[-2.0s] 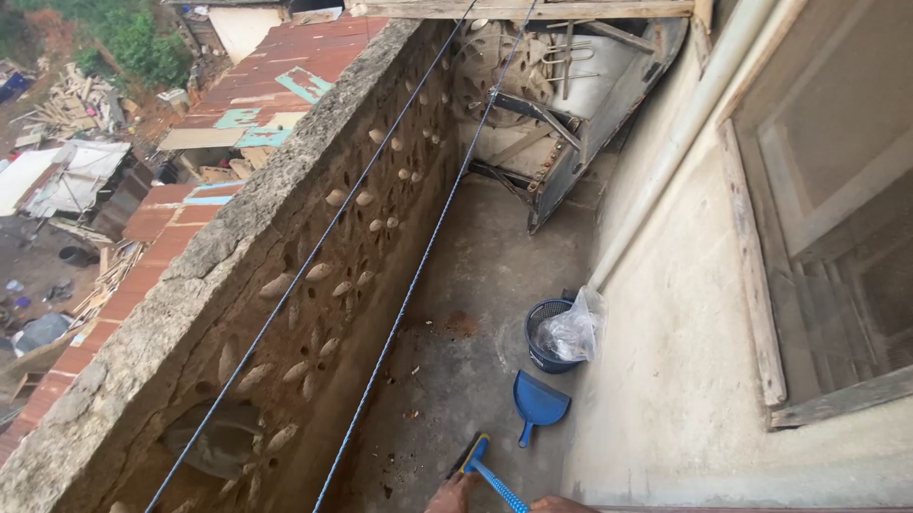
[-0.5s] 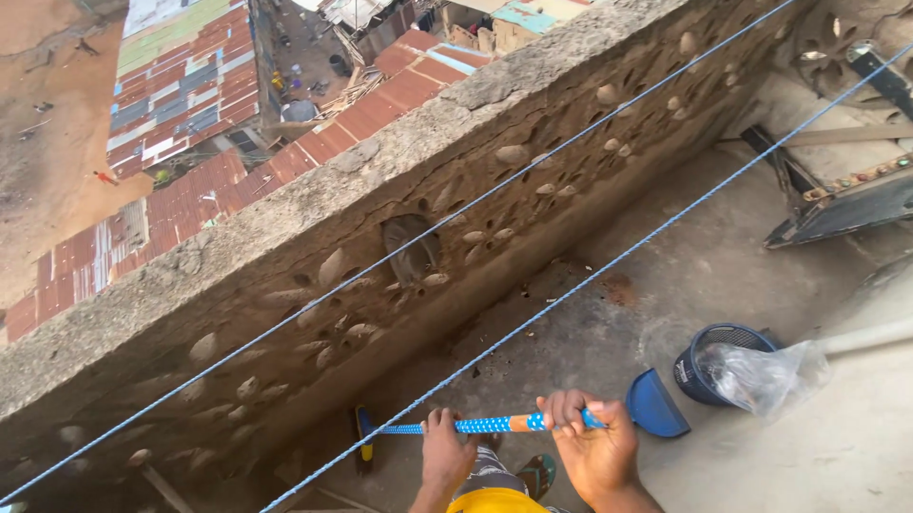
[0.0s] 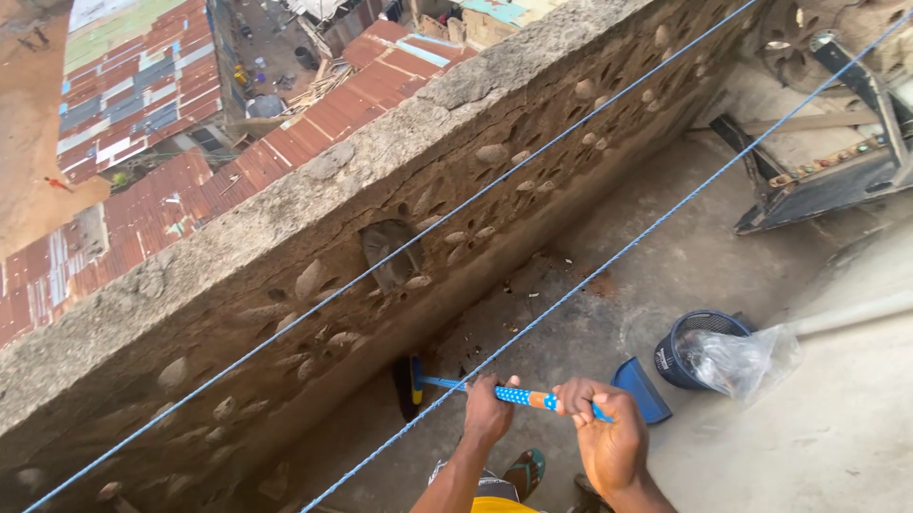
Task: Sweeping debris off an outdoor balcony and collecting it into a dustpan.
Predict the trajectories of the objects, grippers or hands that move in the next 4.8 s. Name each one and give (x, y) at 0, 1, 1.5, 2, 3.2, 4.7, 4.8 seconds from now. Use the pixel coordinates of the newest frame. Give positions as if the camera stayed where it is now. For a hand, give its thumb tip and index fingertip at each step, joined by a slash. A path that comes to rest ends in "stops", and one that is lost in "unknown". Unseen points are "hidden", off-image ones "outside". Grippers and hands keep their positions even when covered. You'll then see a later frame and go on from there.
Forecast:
blue polka-dot broom: (502, 393) (541, 407) (534, 408) (563, 387) (576, 400) (575, 399) (587, 385)
left hand: (517, 380)/(504, 393) (558, 398)/(543, 409) (537, 398)/(526, 400) (577, 380)/(559, 390) (585, 398)/(568, 403) (585, 394)/(566, 404) (595, 383)/(575, 393)
right hand: (599, 396)/(591, 420) (641, 434)/(650, 453) (695, 411)/(687, 432) (693, 437)/(686, 455) (734, 455)/(729, 471) (710, 444)/(717, 461) (722, 445)/(727, 460)

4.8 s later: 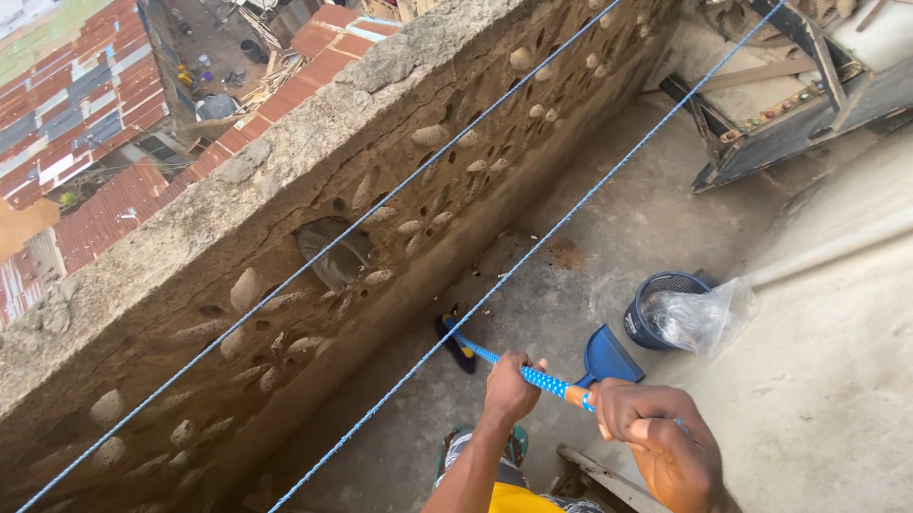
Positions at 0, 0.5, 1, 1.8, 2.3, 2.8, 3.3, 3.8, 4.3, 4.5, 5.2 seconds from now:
blue polka-dot broom: (528, 375) (516, 387) (549, 348) (542, 344) (528, 394) (578, 373) (547, 393) (566, 385) (430, 450) (416, 457) (520, 407)
left hand: (545, 367)/(528, 379) (509, 393)/(511, 387) (548, 351)/(549, 348) (537, 354)/(543, 343) (526, 404)/(527, 397) (566, 381)/(572, 368) (535, 400)/(541, 395) (558, 389)/(564, 380) (430, 454)/(434, 446) (428, 458)/(419, 450) (519, 409)/(523, 399)
right hand: (644, 431)/(653, 444) (686, 399)/(674, 423) (702, 413)/(685, 438) (671, 417)/(658, 435) (690, 421)/(677, 443) (743, 461)/(729, 483) (710, 420)/(699, 441) (749, 466)/(731, 489) (557, 423)/(557, 444) (517, 438)/(517, 455) (639, 502)/(641, 509)

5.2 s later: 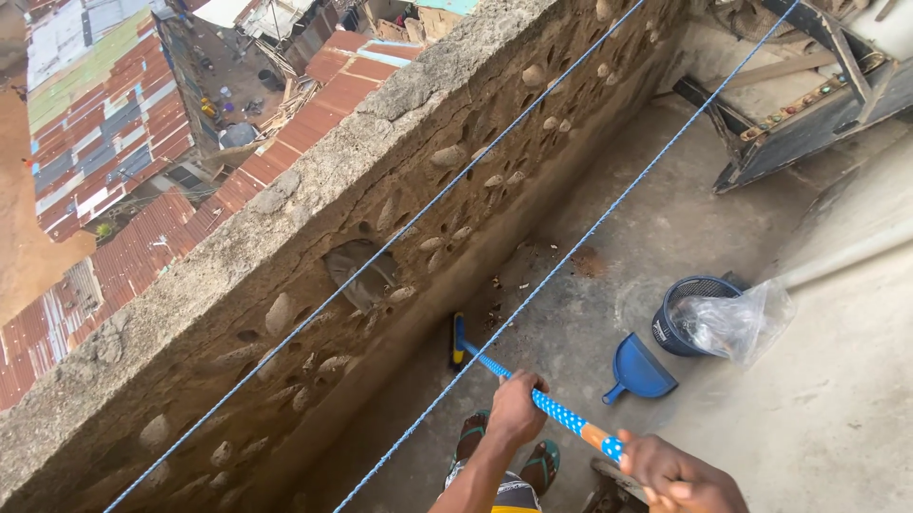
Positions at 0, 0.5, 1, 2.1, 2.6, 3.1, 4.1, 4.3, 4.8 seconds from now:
blue polka-dot broom: (539, 399) (455, 479) (507, 414) (503, 485) (564, 403) (493, 433) (440, 402) (437, 384) (449, 382)
left hand: (539, 402)/(542, 392) (461, 477)/(455, 469) (509, 415)/(510, 403) (520, 468)/(506, 475) (563, 393)/(556, 393) (486, 436)/(490, 428) (449, 411)/(456, 405) (455, 392)/(460, 389) (496, 383)/(468, 395)
right hand: (666, 488)/(669, 496) (559, 461)/(567, 478) (610, 470)/(618, 476) (575, 509)/(586, 511) (739, 454)/(714, 483) (623, 413)/(615, 442) (577, 394)/(554, 420) (519, 386)/(499, 413) (574, 426)/(520, 439)

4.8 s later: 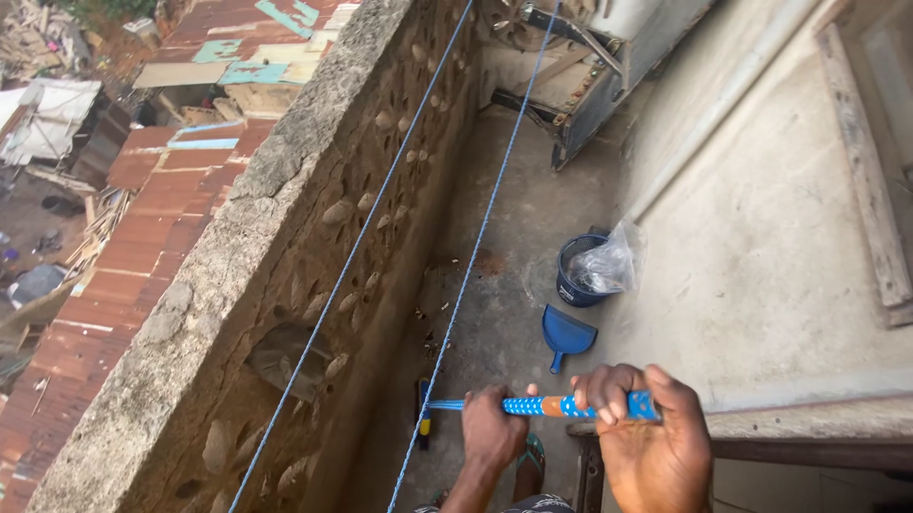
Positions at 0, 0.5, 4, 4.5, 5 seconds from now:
blue polka-dot broom: (509, 406) (545, 389) (519, 486) (526, 484) (535, 461)
left hand: (533, 389)/(512, 414) (580, 380)/(561, 413) unknown
right hand: (664, 377)/(627, 412) (531, 414)/(533, 383) (528, 469)/(529, 473) (533, 470)/(530, 475) (540, 445)/(540, 448)

